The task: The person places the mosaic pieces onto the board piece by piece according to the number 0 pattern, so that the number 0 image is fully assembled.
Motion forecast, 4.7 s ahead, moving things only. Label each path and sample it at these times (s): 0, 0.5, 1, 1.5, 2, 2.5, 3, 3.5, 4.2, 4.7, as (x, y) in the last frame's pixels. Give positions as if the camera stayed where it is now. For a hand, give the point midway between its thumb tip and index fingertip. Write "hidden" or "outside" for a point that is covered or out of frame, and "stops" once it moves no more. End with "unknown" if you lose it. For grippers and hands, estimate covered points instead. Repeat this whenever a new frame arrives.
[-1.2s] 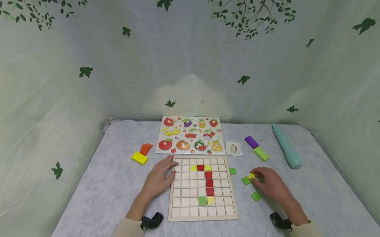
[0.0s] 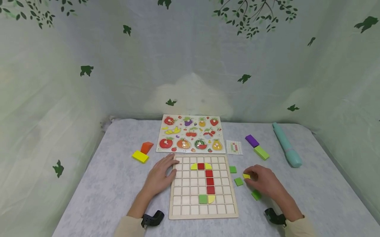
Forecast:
yellow quarter-circle mosaic piece: (247, 176) (229, 179) (203, 193) (195, 197) stops
green square mosaic piece: (239, 182) (239, 182) (239, 182) (239, 182) (239, 182) (239, 182) (239, 182) (239, 181) (220, 178) (195, 191)
right hand: (238, 177) (220, 181) (195, 195) (187, 200) (189, 200) (199, 200) (217, 181) (231, 181) (211, 180) (189, 193)

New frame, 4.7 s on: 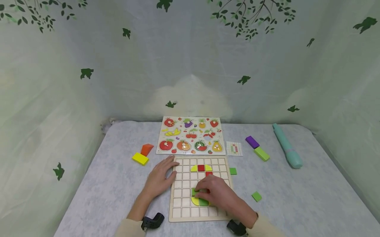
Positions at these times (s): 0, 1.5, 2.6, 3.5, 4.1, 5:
green square mosaic piece: (233, 171) (234, 171) (193, 185) stops
right hand: (189, 195) (231, 173) (189, 187) (190, 189) (194, 184) (249, 197)

